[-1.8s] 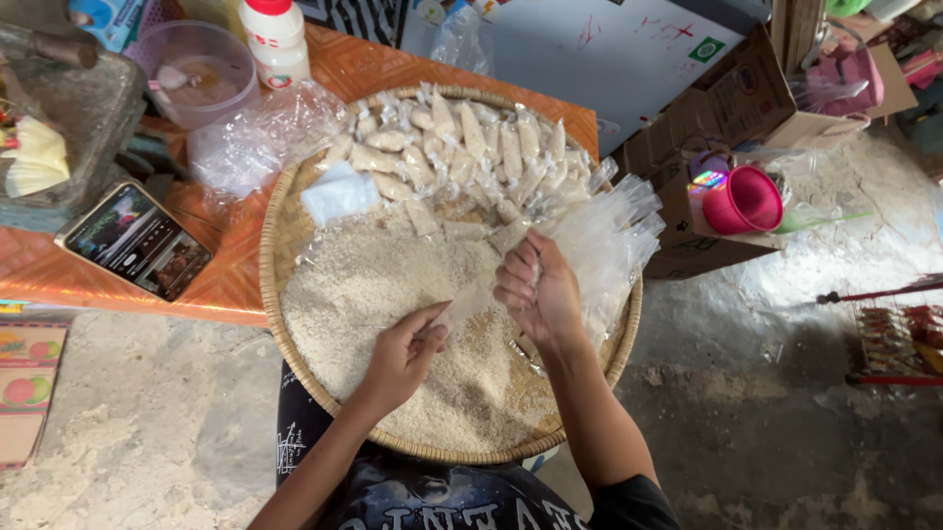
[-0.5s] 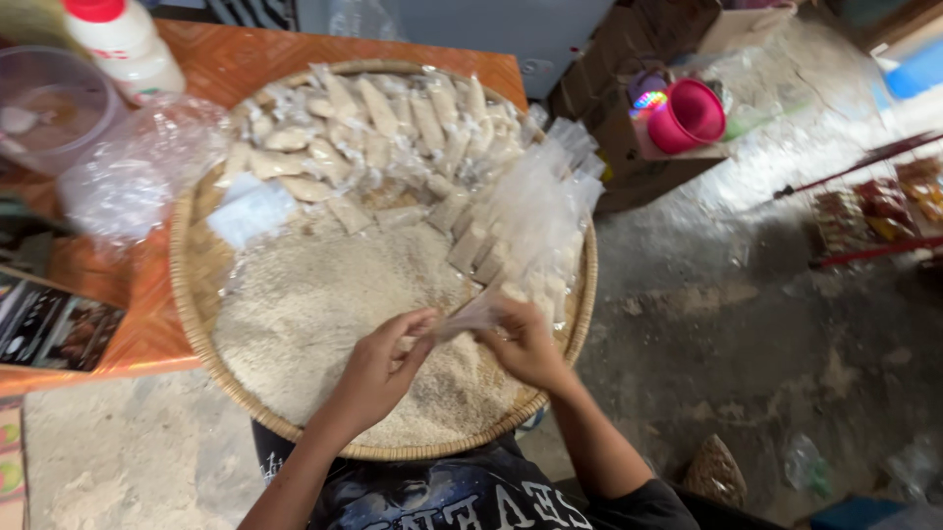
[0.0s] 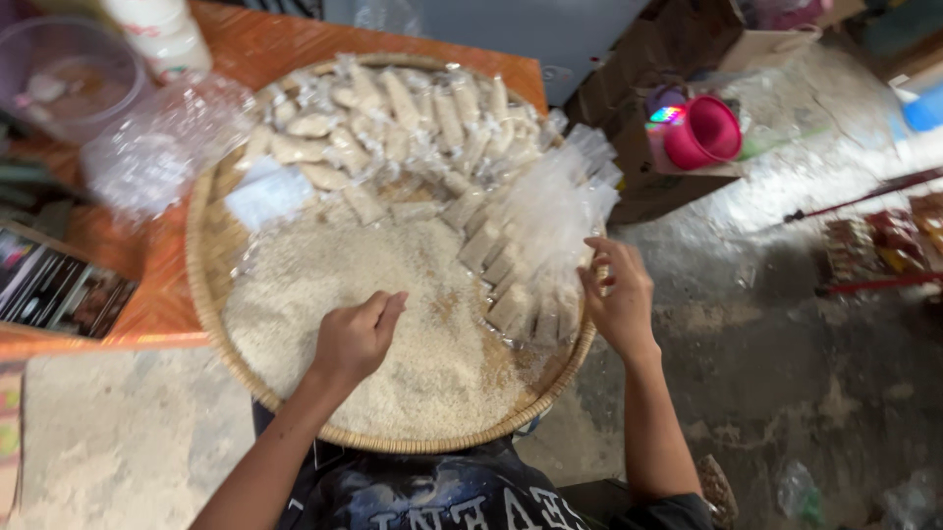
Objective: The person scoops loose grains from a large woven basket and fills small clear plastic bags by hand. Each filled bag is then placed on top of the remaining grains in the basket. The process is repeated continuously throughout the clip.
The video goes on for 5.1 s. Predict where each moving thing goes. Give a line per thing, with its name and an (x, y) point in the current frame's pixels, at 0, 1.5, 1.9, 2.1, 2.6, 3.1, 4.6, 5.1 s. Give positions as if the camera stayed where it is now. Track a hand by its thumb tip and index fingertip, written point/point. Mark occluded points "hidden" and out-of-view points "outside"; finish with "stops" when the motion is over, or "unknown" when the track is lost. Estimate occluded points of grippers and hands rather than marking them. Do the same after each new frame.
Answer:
small clear plastic bag: hidden (417, 315) (397, 258) (398, 255) (418, 330) (427, 315) (405, 331) (405, 334)
left hand: (405, 303)/(397, 312) (405, 333)/(401, 324) (403, 270)/(403, 267) (388, 265)/(397, 264) (400, 333)/(415, 319) (409, 336)/(422, 315) (394, 332)/(393, 306) (400, 342)/(399, 312)
right hand: (585, 271)/(591, 250) (432, 300)/(431, 303) (454, 319)/(452, 321) (400, 389)/(404, 373) (472, 270)/(462, 302) (481, 232)/(463, 260) (415, 301)/(420, 336) (422, 328)/(427, 348)

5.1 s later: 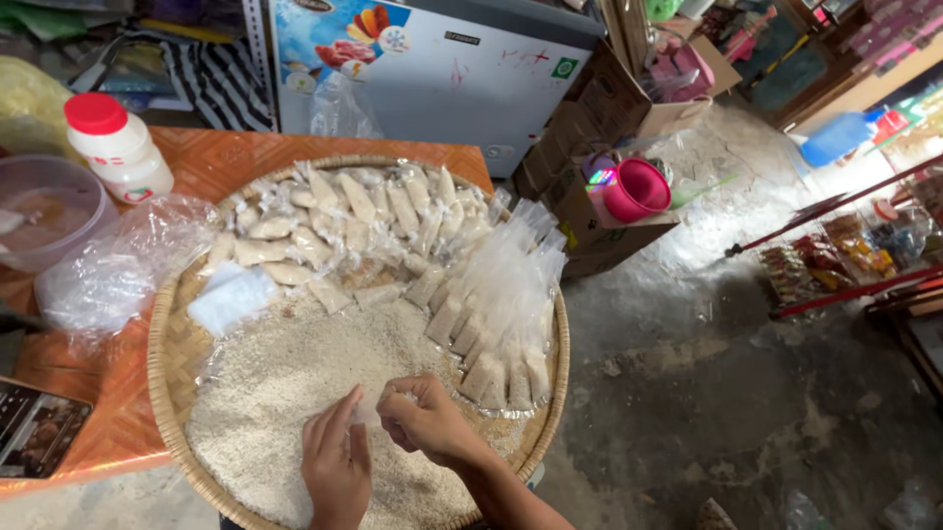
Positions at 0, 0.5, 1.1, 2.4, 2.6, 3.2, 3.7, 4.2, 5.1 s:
small clear plastic bag: (364, 412) (355, 400) (351, 409) (350, 398) (354, 388) (352, 400) (374, 389) (353, 403) (432, 346)
left hand: (361, 421)/(357, 390) (355, 408)/(348, 385) (364, 411)/(350, 408) (364, 414)/(349, 395) (362, 415)/(347, 390) (357, 416)/(346, 388) (362, 417)/(354, 390) (357, 413)/(351, 387) (365, 416)/(367, 391)
right hand: (381, 403)/(388, 423) (398, 343)/(403, 377) (397, 302)/(389, 330) (365, 396)/(361, 394) (383, 369)/(375, 362) (404, 385)/(396, 403) (394, 363)/(379, 366) (367, 407)/(354, 395) (456, 332)/(452, 328)

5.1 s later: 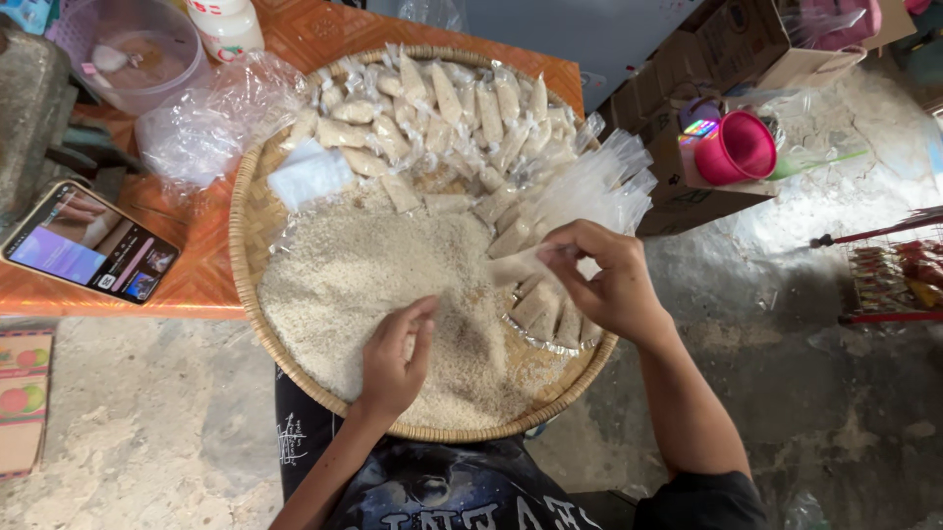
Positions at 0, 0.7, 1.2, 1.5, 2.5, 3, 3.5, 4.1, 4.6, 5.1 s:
small clear plastic bag: (519, 266) (513, 245) stops
small clear plastic bag: hidden hidden hidden (388, 312) (412, 315) (389, 291) (398, 278) (421, 314) (434, 314) (415, 305)
left hand: (434, 322)/(439, 300) (481, 318)/(518, 283) (386, 323)/(388, 304) (373, 304)/(366, 306) (406, 321)/(399, 312) (377, 301)/(377, 298) (394, 289)/(389, 280) (423, 328)/(428, 317) (426, 325)/(425, 312) (408, 319)/(403, 303)
right hand: (546, 257)/(544, 253) (500, 438)/(463, 315) (443, 348)/(435, 320) (423, 398)/(415, 361) (154, 253)/(155, 229) (377, 239)/(358, 233) (439, 278)/(429, 303) (496, 231)/(480, 255) (487, 239)/(472, 270) (444, 277)/(447, 316)

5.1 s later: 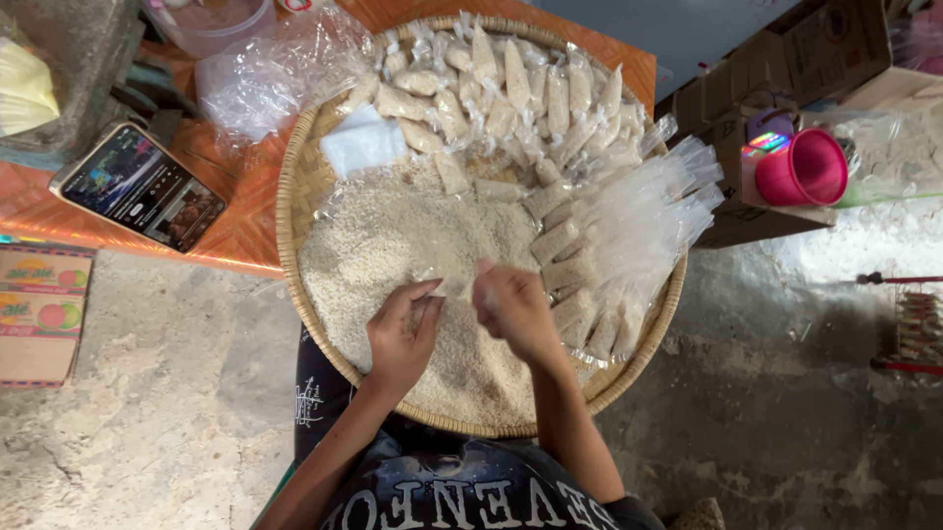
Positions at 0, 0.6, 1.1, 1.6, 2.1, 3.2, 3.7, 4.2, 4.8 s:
small clear plastic bag: (446, 287) (438, 286) (459, 291) (455, 284) (434, 284) (551, 186) (542, 184) stops
left hand: (438, 301)/(436, 284) (450, 306)/(448, 283) (447, 305)/(443, 292) (447, 303)/(441, 282) (432, 297)/(437, 282) (464, 323)/(463, 322) (451, 298)/(456, 284) (346, 194)/(370, 169) (322, 188)/(321, 175)
right hand: (483, 264)/(479, 305) (525, 231)/(509, 253) (510, 234)/(491, 257) (508, 239)/(486, 258) (467, 286)/(453, 276) (602, 129)/(606, 121) (493, 237)/(512, 204) (446, 297)/(438, 262) (443, 319)/(440, 307)

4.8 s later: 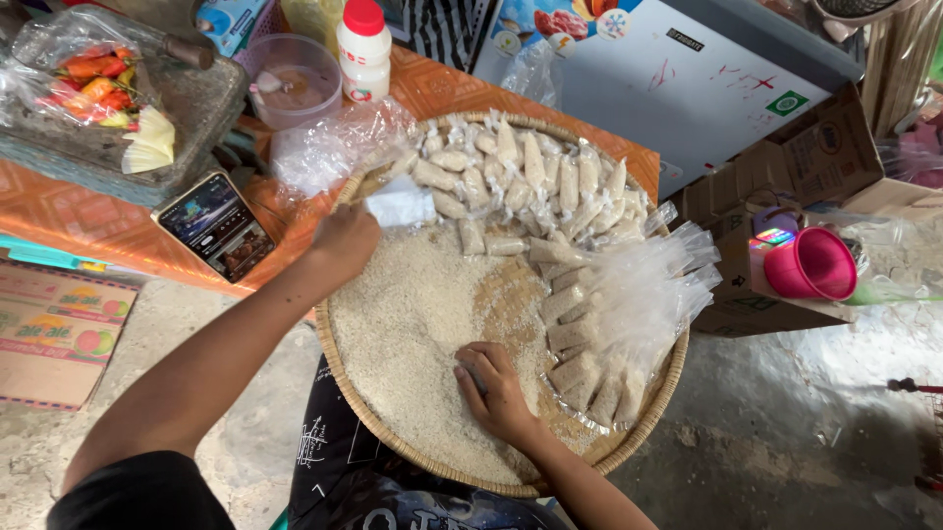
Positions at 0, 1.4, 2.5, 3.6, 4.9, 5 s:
small clear plastic bag: (386, 209) (481, 243) (459, 319) (471, 347) (475, 328) (475, 327)
left hand: (360, 241)/(361, 230) (460, 270)/(452, 274) (458, 336)/(457, 317) (463, 340)/(463, 331) (458, 326)/(456, 324) (456, 329)/(456, 328)
right hand: (459, 372)/(458, 359) (461, 370)/(459, 362) (463, 365)/(464, 361) (502, 323)/(485, 357) (542, 300)/(530, 314) (549, 285)/(534, 296)

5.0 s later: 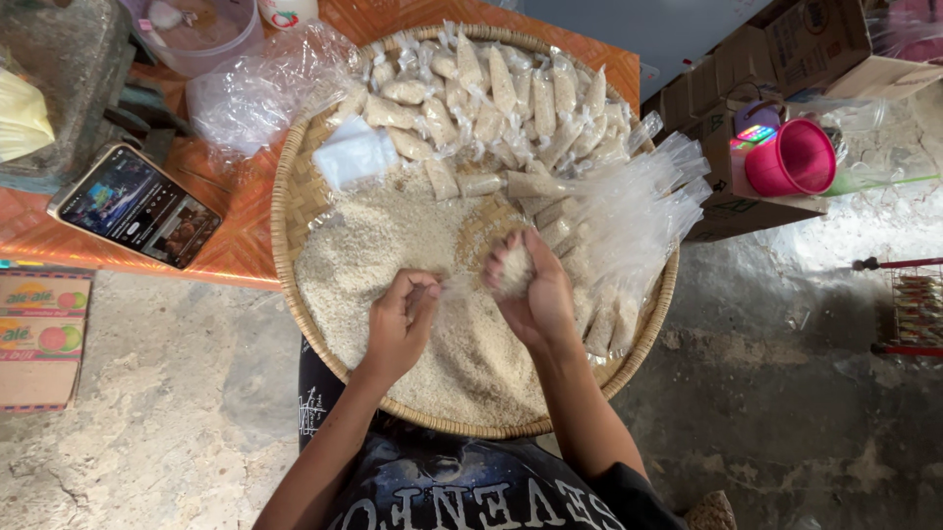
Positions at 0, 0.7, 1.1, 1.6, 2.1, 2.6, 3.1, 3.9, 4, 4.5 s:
small clear plastic bag: (455, 284) (453, 282) (453, 282) (443, 302) (471, 296) (479, 299) (458, 290) (461, 282) (455, 285) (452, 291)
left hand: (435, 289)/(434, 288) (431, 287)/(434, 287) (427, 287)/(432, 287) (427, 285)/(431, 285) (442, 317)/(457, 300) (446, 305)/(457, 285) (457, 293)/(467, 279) (457, 298)/(465, 279) (454, 297)/(463, 278) (454, 306)/(457, 277)
right hand: (528, 231)/(513, 246) (501, 230)/(484, 248) (470, 257)/(446, 268) (462, 293)/(463, 290) (504, 297)/(497, 289) (458, 348)/(469, 351) (541, 234)/(524, 258) (504, 219)/(493, 233) (505, 225)/(496, 235) (473, 268)/(471, 274)

